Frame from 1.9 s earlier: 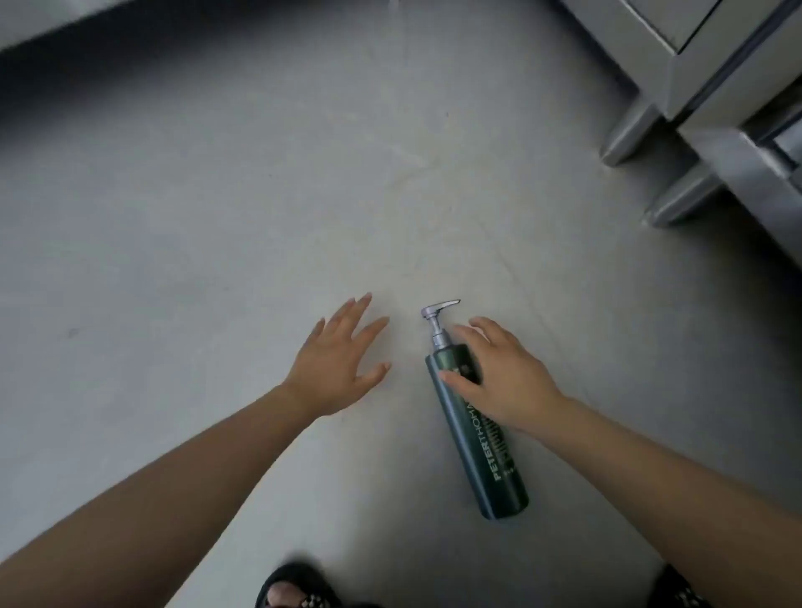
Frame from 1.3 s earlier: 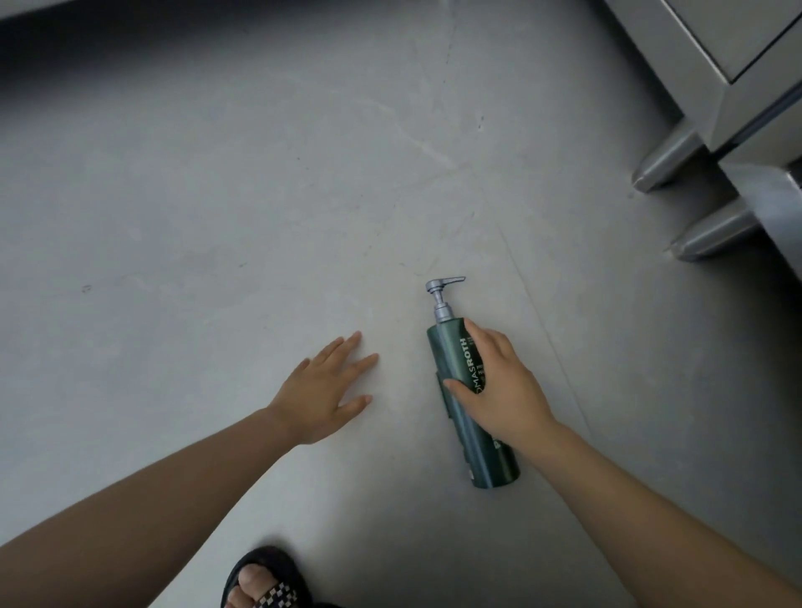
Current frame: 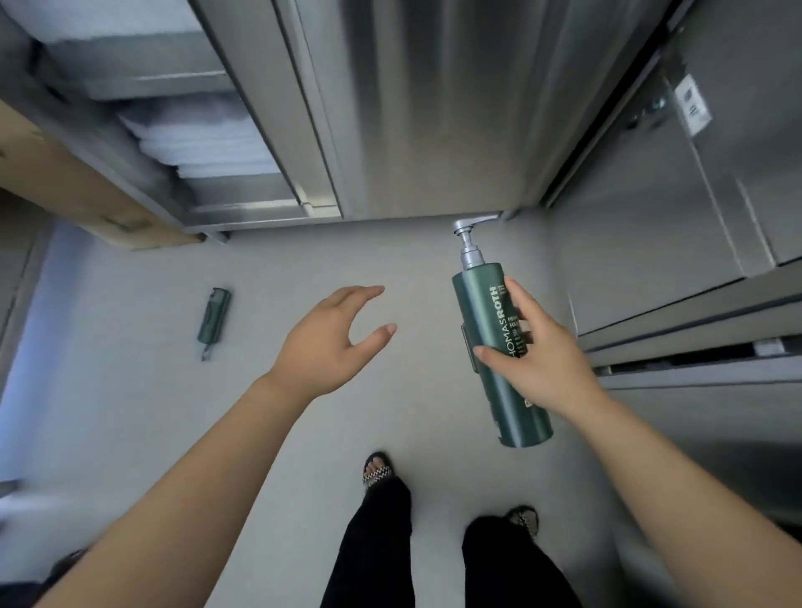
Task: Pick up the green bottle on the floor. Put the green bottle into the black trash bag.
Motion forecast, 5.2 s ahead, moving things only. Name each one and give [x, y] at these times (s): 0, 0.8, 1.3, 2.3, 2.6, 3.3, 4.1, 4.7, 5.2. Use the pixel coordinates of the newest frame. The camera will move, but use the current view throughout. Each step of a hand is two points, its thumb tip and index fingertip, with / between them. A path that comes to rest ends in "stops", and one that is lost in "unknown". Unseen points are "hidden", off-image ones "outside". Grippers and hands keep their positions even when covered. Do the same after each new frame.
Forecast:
green pump bottle: [500, 347] [263, 113] [30, 14] outside [74, 234] [179, 285] [184, 296] [71, 269] outside
green pump bottle: [214, 318] [214, 318] [214, 318] [214, 318] [214, 318] [213, 317] [189, 346] [51, 334] outside
left hand: [390, 323]/[383, 285] [110, 174]/[83, 144] outside outside [58, 288]/[45, 299] [215, 319]/[199, 319] [201, 347]/[181, 351] [60, 334]/[19, 342] outside
right hand: [475, 353]/[504, 273] [259, 158]/[257, 16] [42, 67]/outside outside [90, 248]/[46, 227] [186, 291]/[156, 281] [191, 301]/[160, 294] [81, 280]/[38, 261] outside

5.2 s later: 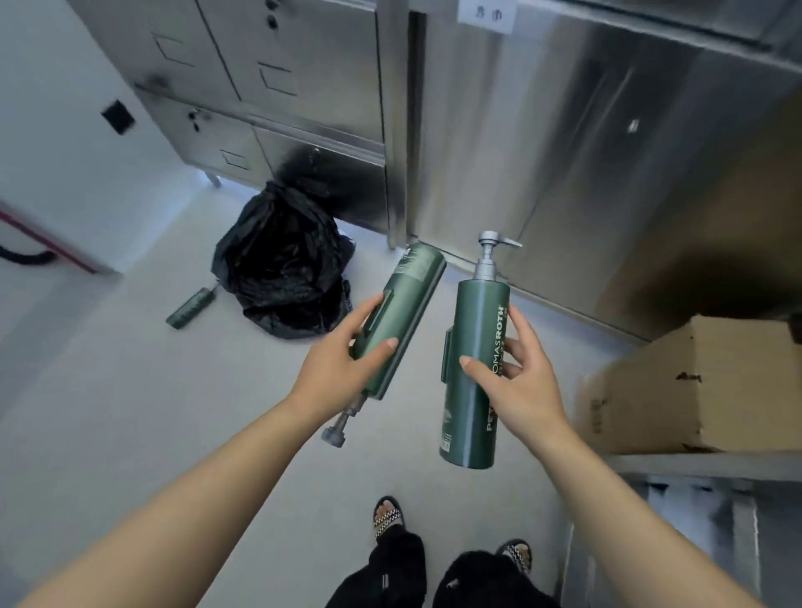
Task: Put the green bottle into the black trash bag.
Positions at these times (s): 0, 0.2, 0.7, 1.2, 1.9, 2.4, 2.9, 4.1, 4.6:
green pump bottle: [475, 364] [409, 345] [293, 246] [174, 184] [106, 135] [181, 125] [193, 164] [296, 275] [289, 276]
green pump bottle: [393, 328] [307, 316] [179, 258] [63, 207] outside [101, 114] [161, 147] [291, 256] [287, 256]
left hand: [396, 341]/[387, 292] [306, 325]/[282, 272] [169, 255]/[140, 219] [44, 195]/[11, 169] outside [74, 90]/[74, 67] [140, 125]/[158, 113] [283, 253]/[284, 240] [259, 245]/[264, 229]
right hand: [462, 362]/[503, 299] [386, 342]/[431, 272] [261, 233]/[293, 173] [136, 168]/[156, 116] [57, 114]/[90, 70] [146, 99]/[188, 72] [171, 139]/[210, 123] [282, 270]/[298, 253] [273, 271]/[288, 253]

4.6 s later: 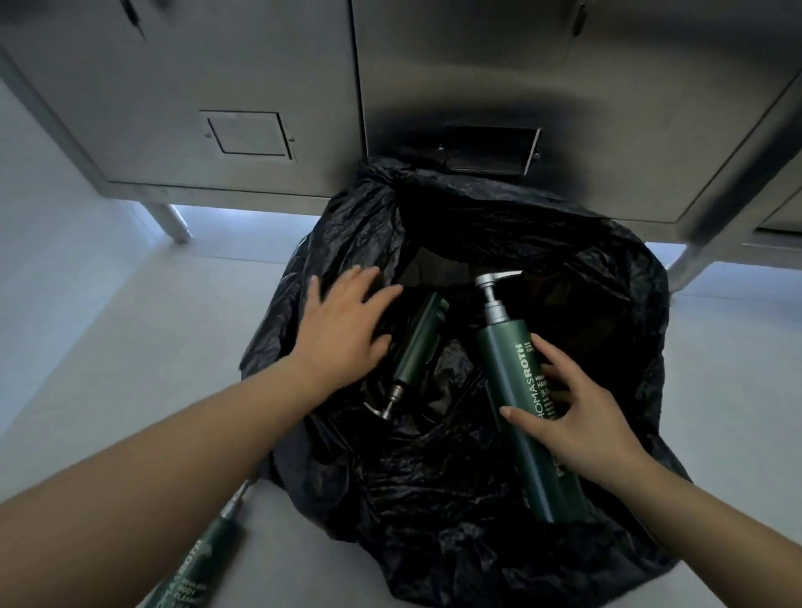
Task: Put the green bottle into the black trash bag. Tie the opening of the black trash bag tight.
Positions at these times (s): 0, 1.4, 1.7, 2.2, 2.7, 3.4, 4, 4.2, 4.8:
green pump bottle: [529, 410] [455, 363] stops
green pump bottle: [200, 567] [200, 567] outside [154, 585] [243, 375] [481, 375] [478, 383] [482, 390] hidden
left hand: [389, 332]/[398, 276] [237, 438]/[232, 389] [216, 546]/[202, 494] [182, 523]/[155, 481] [281, 323]/[263, 259] [516, 319]/[482, 271] [413, 315]/[405, 260] [380, 326]/[364, 268] [392, 330]/[390, 272]
right hand: [499, 412]/[529, 331] [351, 409]/[370, 337] [331, 440]/[347, 368] [347, 436]/[365, 362] [419, 386]/[439, 318] [511, 383]/[526, 327] [457, 371]/[483, 310] [462, 358]/[490, 326] [608, 314]/[648, 258]

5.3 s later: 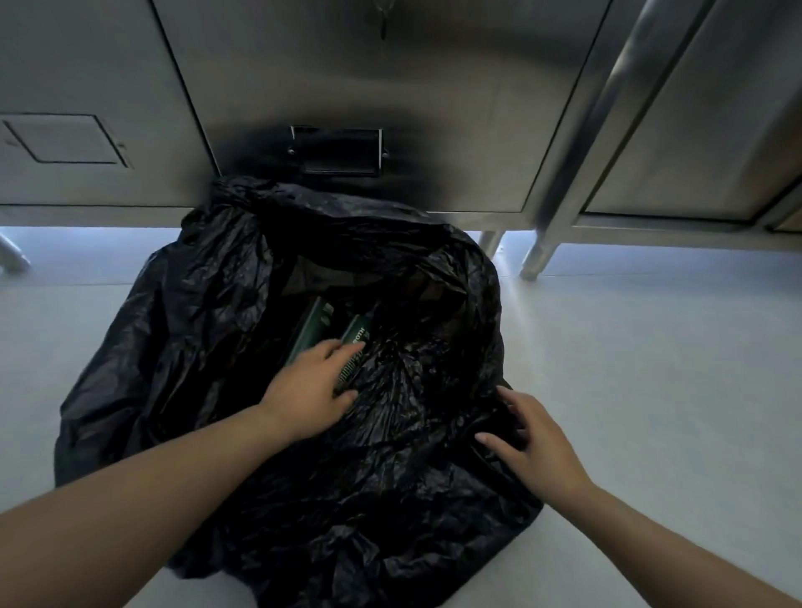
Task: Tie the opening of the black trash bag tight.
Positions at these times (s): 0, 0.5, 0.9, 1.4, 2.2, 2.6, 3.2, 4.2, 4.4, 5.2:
black plastic trash bag: [307, 395] [307, 395] [307, 395] [321, 381] [288, 375] [254, 373] [265, 370] [282, 347] [290, 343] [316, 392]
left hand: [361, 386]/[362, 331] [419, 373]/[405, 335] [421, 389]/[408, 363] [429, 389]/[419, 372] [275, 328]/[255, 280] [280, 306]/[276, 282] [257, 294]/[251, 272] [238, 273]/[214, 242] [256, 292]/[209, 223] [167, 337]/[180, 286]
right hand: [478, 433]/[492, 385] [481, 389]/[512, 354] [489, 381]/[510, 339] [499, 401]/[519, 359] [341, 360]/[351, 321] [275, 330]/[295, 267] [263, 332]/[268, 311] [295, 318]/[296, 306] [310, 329]/[307, 313] [345, 266]/[341, 255]

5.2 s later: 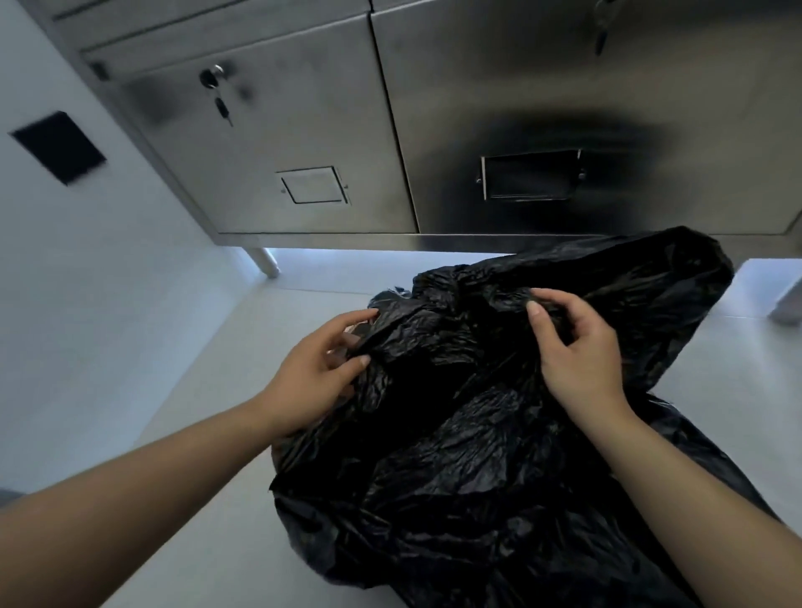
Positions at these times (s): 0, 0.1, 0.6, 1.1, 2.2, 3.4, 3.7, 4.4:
black plastic trash bag: [489, 432] [495, 430] [484, 416] [455, 370] [440, 391] [445, 373] [443, 383] [446, 384]
left hand: [368, 353]/[381, 313] [364, 349]/[377, 306] [472, 357]/[486, 307] [426, 328]/[432, 289] [346, 282]/[345, 265] [338, 210]/[343, 226] [357, 246]/[367, 241] [459, 274]/[433, 231]
right hand: [530, 304]/[527, 292] [542, 307]/[542, 296] [568, 314]/[564, 303] [521, 303]/[514, 293] [514, 282]/[509, 270] [589, 242]/[586, 229] [551, 232]/[549, 219] [490, 257]/[487, 241]

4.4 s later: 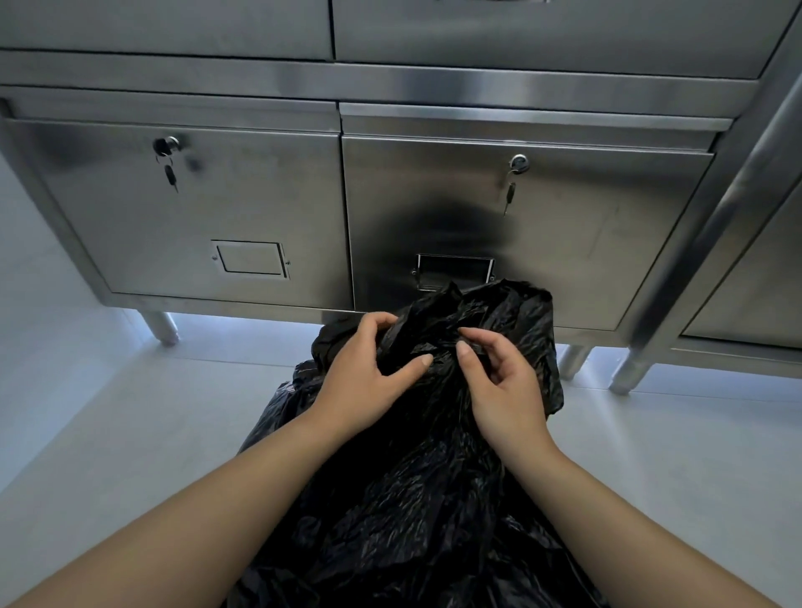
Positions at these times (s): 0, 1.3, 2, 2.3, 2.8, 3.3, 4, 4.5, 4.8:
black plastic trash bag: [420, 458] [428, 473] [430, 479] [431, 483] [432, 488] [432, 491] stops
left hand: [429, 357]/[402, 318] [430, 353]/[431, 313] [427, 354]/[432, 336] [435, 363]/[447, 338] [433, 357]/[431, 351] [438, 370]/[439, 358] [444, 367]/[447, 363] [414, 367]/[437, 360] [457, 384]/[463, 349]
right hand: [456, 344]/[454, 331] [487, 349]/[491, 335] [455, 362]/[462, 341] [451, 365]/[464, 349] [459, 365]/[463, 348] [451, 376]/[449, 354] [453, 360]/[452, 359] [474, 354]/[472, 361] [464, 356]/[463, 358]

